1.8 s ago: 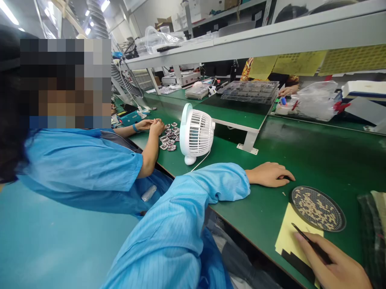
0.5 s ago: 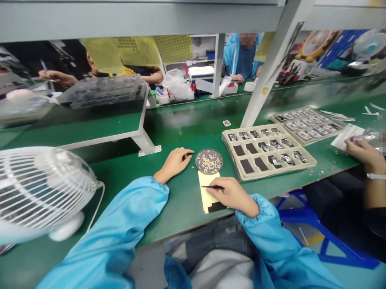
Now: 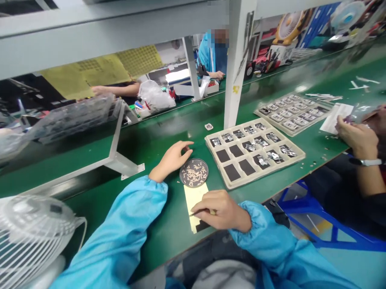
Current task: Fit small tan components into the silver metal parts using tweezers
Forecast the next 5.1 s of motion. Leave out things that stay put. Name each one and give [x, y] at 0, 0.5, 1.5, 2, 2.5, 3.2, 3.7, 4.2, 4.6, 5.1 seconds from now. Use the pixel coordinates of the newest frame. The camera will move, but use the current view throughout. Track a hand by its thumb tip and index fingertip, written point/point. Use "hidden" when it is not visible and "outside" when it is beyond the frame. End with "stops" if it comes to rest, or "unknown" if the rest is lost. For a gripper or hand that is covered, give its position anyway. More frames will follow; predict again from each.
black tweezers: [201, 211] [203, 200] [209, 200] [210, 192] [206, 198] [213, 195] [212, 196] [209, 201] [208, 201] [211, 198]
small white and silver housing: [209, 126] [206, 130] [188, 208] [189, 205] [190, 206] [189, 206] [189, 205] stops
left hand: [191, 151]/[194, 144] [207, 131]/[206, 126] [192, 204]/[193, 198] [193, 204]/[194, 196] [193, 204]/[195, 197] [193, 204]/[194, 197] [193, 202]/[194, 196] [193, 202]/[195, 195] stops
right hand: [195, 214]/[191, 214] [199, 203]/[201, 207] [198, 213]/[202, 211] [197, 200]/[199, 198] [195, 219]/[200, 213] [198, 203]/[199, 199] [198, 203]/[196, 201] [197, 205]/[193, 203] [197, 204]/[192, 202] [197, 204]/[194, 200]

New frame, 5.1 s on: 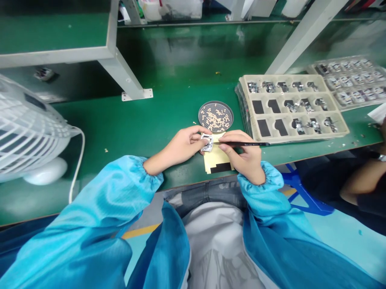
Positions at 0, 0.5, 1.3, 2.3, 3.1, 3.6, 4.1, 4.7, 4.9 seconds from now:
black tweezers: [241, 144] [239, 143] [248, 148] [245, 142] [260, 78] [263, 64] [234, 125] [229, 133] [230, 132]
small white and silver housing: [207, 143] [207, 142] [212, 148] [213, 149] [203, 138] [202, 141] [202, 150] [208, 136] [209, 135]
small silver and black board: [253, 87] [253, 87] [253, 87] [253, 87] [251, 86] [255, 82] [214, 134] [209, 135] [210, 134]
left hand: [210, 142]/[211, 136] [209, 142]/[211, 135] [216, 149]/[218, 138] [216, 152]/[220, 142] [211, 135]/[205, 132] [213, 136]/[207, 135] [214, 137]/[207, 144] [204, 132]/[210, 124] [208, 135]/[212, 124]
right hand: [220, 146]/[219, 141] [219, 147]/[217, 142] [222, 149]/[225, 144] [222, 146]/[224, 141] [251, 90]/[256, 88] [254, 83]/[255, 81] [217, 133]/[217, 130] [214, 139]/[218, 145] [215, 138]/[218, 143]

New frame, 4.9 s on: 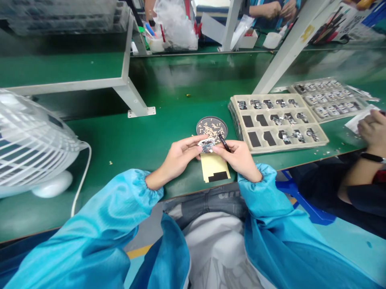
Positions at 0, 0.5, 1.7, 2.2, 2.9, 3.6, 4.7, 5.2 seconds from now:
black tweezers: [224, 144] [225, 143] [226, 142] [225, 143] [223, 141] [219, 149] [226, 146] [220, 144]
small white and silver housing: [206, 146] [207, 145] [208, 148] [210, 147] [207, 147] [203, 149] [178, 89] [178, 89]
small silver and black board: [207, 145] [208, 145] [209, 147] [211, 148] [206, 148] [203, 150] [177, 89] [177, 89]
left hand: [206, 147]/[209, 137] [210, 154]/[209, 136] [213, 156]/[211, 140] [211, 151]/[213, 141] [204, 150]/[208, 145] [203, 151]/[207, 150] [169, 97]/[162, 87] [188, 115]/[188, 113]
right hand: [212, 149]/[215, 153] [212, 148]/[216, 154] [209, 152]/[216, 142] [209, 152]/[214, 148] [205, 152]/[211, 136] [208, 152]/[208, 149] [219, 146]/[218, 149] [216, 147]/[215, 146]

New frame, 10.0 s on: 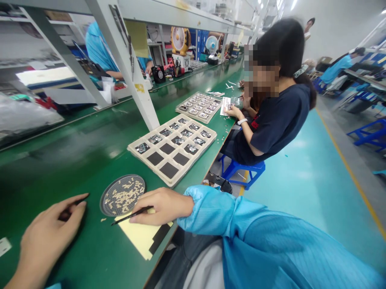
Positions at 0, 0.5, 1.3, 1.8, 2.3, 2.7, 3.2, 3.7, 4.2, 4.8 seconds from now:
black tweezers: [132, 215] [132, 216] [133, 216] [134, 216] [133, 216] [133, 216] [143, 209] [132, 223] [142, 217] [145, 216]
right hand: [127, 227]/[133, 216] [128, 226]/[133, 217] [128, 225]/[134, 219] [128, 225]/[135, 220] [129, 226]/[134, 220] [128, 226]/[134, 219] [130, 219]/[134, 217] [128, 233]/[132, 224] [125, 238]/[137, 223] [126, 240]/[143, 222]

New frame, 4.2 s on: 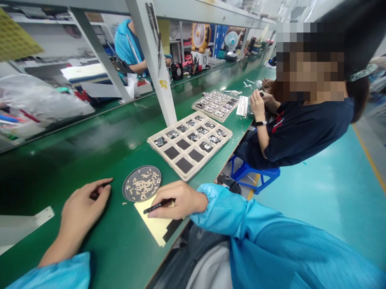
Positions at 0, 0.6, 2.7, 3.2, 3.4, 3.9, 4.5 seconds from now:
black tweezers: [159, 206] [162, 205] [149, 204] [146, 202] [145, 201] [151, 195] [155, 194]

